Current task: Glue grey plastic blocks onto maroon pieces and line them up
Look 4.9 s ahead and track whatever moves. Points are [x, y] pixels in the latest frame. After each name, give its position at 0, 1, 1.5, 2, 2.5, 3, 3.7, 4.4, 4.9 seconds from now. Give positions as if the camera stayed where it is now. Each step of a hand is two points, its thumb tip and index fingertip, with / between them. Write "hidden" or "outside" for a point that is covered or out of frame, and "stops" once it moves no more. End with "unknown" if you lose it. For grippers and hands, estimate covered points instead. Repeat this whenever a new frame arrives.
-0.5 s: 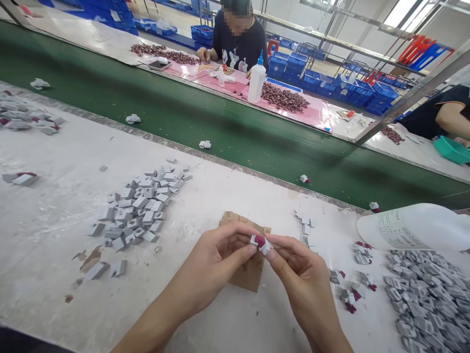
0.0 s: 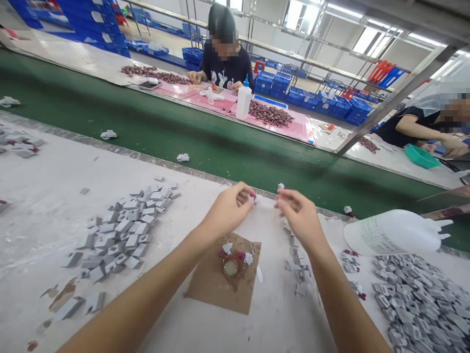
maroon piece with grey blocks: [253, 198] [158, 155] stops
maroon piece with grey blocks: [281, 187] [262, 296] [240, 283] [229, 286] [244, 282] [245, 279] [256, 183] [243, 182] [243, 182]
grey plastic block: hidden hidden [206, 254] [210, 259] [236, 261] [245, 264] hidden hidden hidden
maroon piece with grey blocks: [348, 211] [348, 211] [348, 211] [348, 211] [348, 211] [348, 211] [271, 187] [272, 231] [273, 282]
left hand: [253, 201]/[256, 199] [159, 206]/[164, 198] [207, 258]/[212, 255] [214, 262]/[218, 257] [241, 267]/[245, 259] [251, 266]/[259, 261] [257, 184]/[254, 181] [189, 220]/[193, 212] [155, 222]/[157, 222]
right hand: [274, 199]/[271, 192] [269, 298]/[266, 291] [254, 282]/[250, 270] [244, 280]/[239, 270] [259, 269]/[252, 262] [258, 268]/[254, 258] [270, 180]/[273, 176] unknown

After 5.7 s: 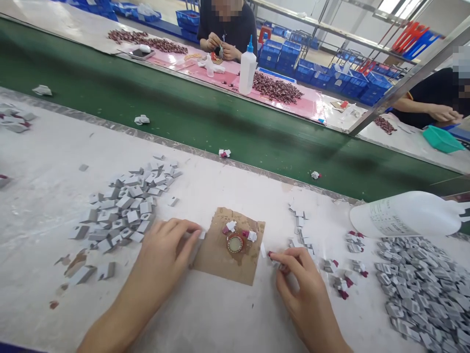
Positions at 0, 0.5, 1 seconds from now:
maroon piece with grey blocks: [273, 257] [270, 259] [238, 257]
grey plastic block: [202, 234] [192, 238] [213, 238]
left hand: [196, 231]/[198, 235] [194, 241]/[200, 237] [216, 243]/[218, 238]
right hand: [281, 268]/[268, 259] [280, 271]/[268, 259] [249, 259]/[240, 254]

